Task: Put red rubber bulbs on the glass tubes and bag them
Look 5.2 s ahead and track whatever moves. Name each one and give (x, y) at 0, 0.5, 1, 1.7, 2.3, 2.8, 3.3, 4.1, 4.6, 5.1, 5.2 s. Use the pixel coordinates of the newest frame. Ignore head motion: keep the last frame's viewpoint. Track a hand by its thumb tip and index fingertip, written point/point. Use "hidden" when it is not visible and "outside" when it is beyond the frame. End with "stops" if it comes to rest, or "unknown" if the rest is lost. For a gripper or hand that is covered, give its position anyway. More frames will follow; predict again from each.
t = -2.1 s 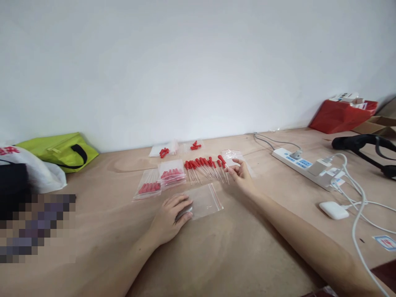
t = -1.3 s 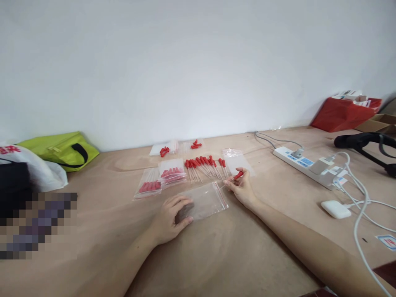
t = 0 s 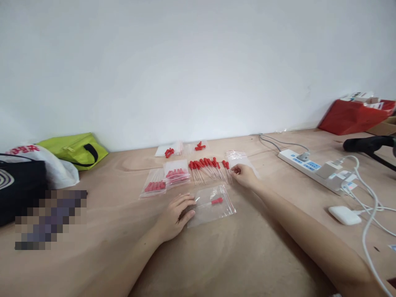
glass dropper with red bulb: (230, 172) (233, 169) (233, 183) (209, 202) stops
glass dropper with red bulb: hidden (223, 170) (223, 170) (223, 170) (233, 168) (236, 182) (211, 196) (208, 198) stops
glass dropper with red bulb: hidden hidden hidden hidden hidden (220, 170) (220, 170) (233, 176) (242, 181) (228, 186) (222, 189)
right hand: (231, 175)/(230, 173) (231, 167)/(233, 161) (233, 179)/(237, 175) (228, 179)/(228, 178) (232, 167)/(234, 156) (235, 179)/(242, 175) (220, 192)/(221, 197) unknown

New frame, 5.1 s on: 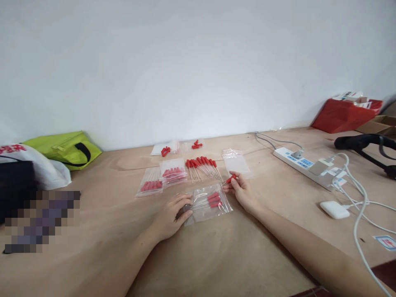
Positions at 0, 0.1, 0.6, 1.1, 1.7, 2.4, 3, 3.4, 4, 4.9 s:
glass dropper with red bulb: (225, 184) (218, 188) (207, 193) (203, 193) (203, 193) (203, 193) (203, 193) hidden hidden hidden
glass dropper with red bulb: hidden hidden (217, 169) (217, 169) (223, 166) (232, 182) (230, 183) (214, 193) (207, 194) hidden
left hand: (190, 211)/(193, 207) (190, 210)/(194, 204) (190, 211)/(194, 199) (189, 210)/(196, 204) (189, 211)/(198, 204) (189, 210)/(198, 203) (189, 210)/(197, 202) (190, 210)/(196, 198) (190, 210)/(198, 200) (190, 210)/(196, 196)
right hand: (230, 177)/(229, 174) (225, 182)/(225, 179) (216, 187)/(214, 188) (222, 175)/(221, 175) (218, 166)/(220, 162) (232, 177)/(237, 169) (233, 178)/(235, 175) (220, 189)/(225, 189) (217, 192)/(217, 192) (218, 190)/(225, 191)

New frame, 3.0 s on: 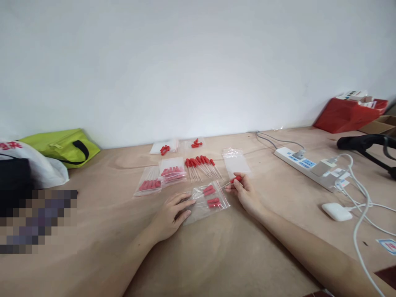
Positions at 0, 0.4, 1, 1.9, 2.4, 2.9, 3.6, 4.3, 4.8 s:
clear zip bag: (206, 201) (206, 202) (205, 203) (209, 205) (235, 166) (229, 170) stops
clear zip bag: (236, 163) (236, 163) (236, 163) (236, 163) (236, 163) (236, 163) (220, 150) (199, 210) (199, 208)
glass dropper with red bulb: (230, 184) (213, 193) (207, 195) hidden hidden hidden hidden hidden hidden
left hand: (188, 210)/(196, 202) (189, 211)/(195, 198) (189, 211)/(197, 200) (188, 211)/(195, 196) (188, 211)/(193, 195) (189, 211)/(194, 199) (187, 208)/(188, 188) (188, 212)/(192, 206) (193, 221)/(198, 206)
right hand: (233, 179)/(235, 175) (220, 189)/(224, 190) (216, 193)/(217, 192) (217, 191)/(224, 192) (242, 161)/(245, 163) (243, 168)/(247, 169) (229, 168)/(223, 169) (217, 169)/(214, 167) (216, 165)/(217, 155)

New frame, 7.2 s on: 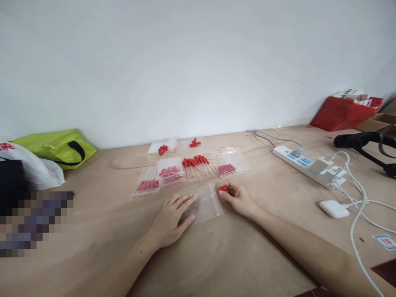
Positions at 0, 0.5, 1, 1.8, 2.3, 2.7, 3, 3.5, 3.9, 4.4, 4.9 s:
glass dropper with red bulb: (215, 192) (206, 200) (203, 200) (203, 205) stops
glass dropper with red bulb: hidden hidden hidden (210, 165) (235, 177) (228, 181) (223, 183) (207, 198) (201, 202) stops
glass dropper with red bulb: hidden hidden hidden hidden (213, 165) (213, 165) (213, 165) (213, 165) (213, 165) (211, 165) (236, 176)
left hand: (192, 216)/(197, 198) (193, 216)/(198, 198) (188, 209)/(194, 200) (187, 210)/(186, 213) (188, 211)/(191, 209) (189, 211)/(192, 207) (189, 212)/(192, 201) (190, 211)/(193, 200) (189, 212)/(193, 204) stops
right hand: (219, 191)/(221, 188) (211, 201)/(213, 199) (211, 195)/(219, 195) (209, 164)/(211, 159) (233, 174)/(243, 161) (229, 175)/(237, 167) (229, 175)/(232, 175) (214, 195)/(214, 201) (218, 190)/(218, 194) (211, 163)/(210, 161) (235, 169)/(244, 158)

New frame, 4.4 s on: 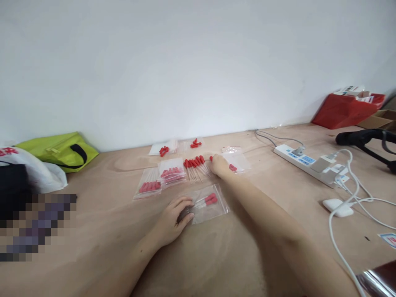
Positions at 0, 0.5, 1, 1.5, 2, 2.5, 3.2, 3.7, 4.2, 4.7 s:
glass dropper with red bulb: (213, 165) (238, 176) (232, 178) (220, 187) (206, 199) (203, 202) stops
glass dropper with red bulb: hidden hidden hidden hidden hidden (205, 165) (212, 162) (230, 178) (226, 184) (213, 195)
right hand: (212, 164)/(211, 161) (237, 169)/(245, 158) (233, 173)/(238, 169) (223, 184)/(227, 183) (216, 194)/(216, 201) (215, 170)/(213, 168) (211, 164)/(215, 153) (227, 176)/(237, 163) (226, 180)/(232, 174) (216, 193)/(219, 191)

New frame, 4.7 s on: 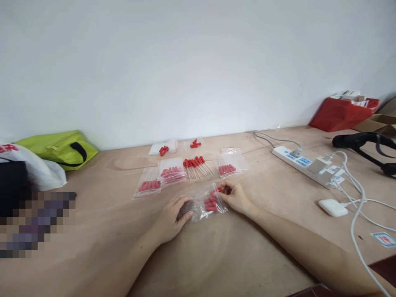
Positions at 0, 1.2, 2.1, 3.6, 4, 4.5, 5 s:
clear zip bag: (207, 204) (205, 203) (206, 203) (204, 203) (207, 203) (223, 171) (226, 167)
glass dropper with red bulb: (212, 194) (202, 198) (202, 198) hidden hidden hidden hidden
glass dropper with red bulb: (205, 166) hidden (230, 176) (205, 195) hidden hidden hidden
left hand: (190, 211)/(194, 200) (190, 213)/(189, 209) (191, 213)/(191, 207) (191, 212)/(193, 199) (191, 213)/(195, 200) (189, 212)/(191, 194) (189, 212)/(192, 197)

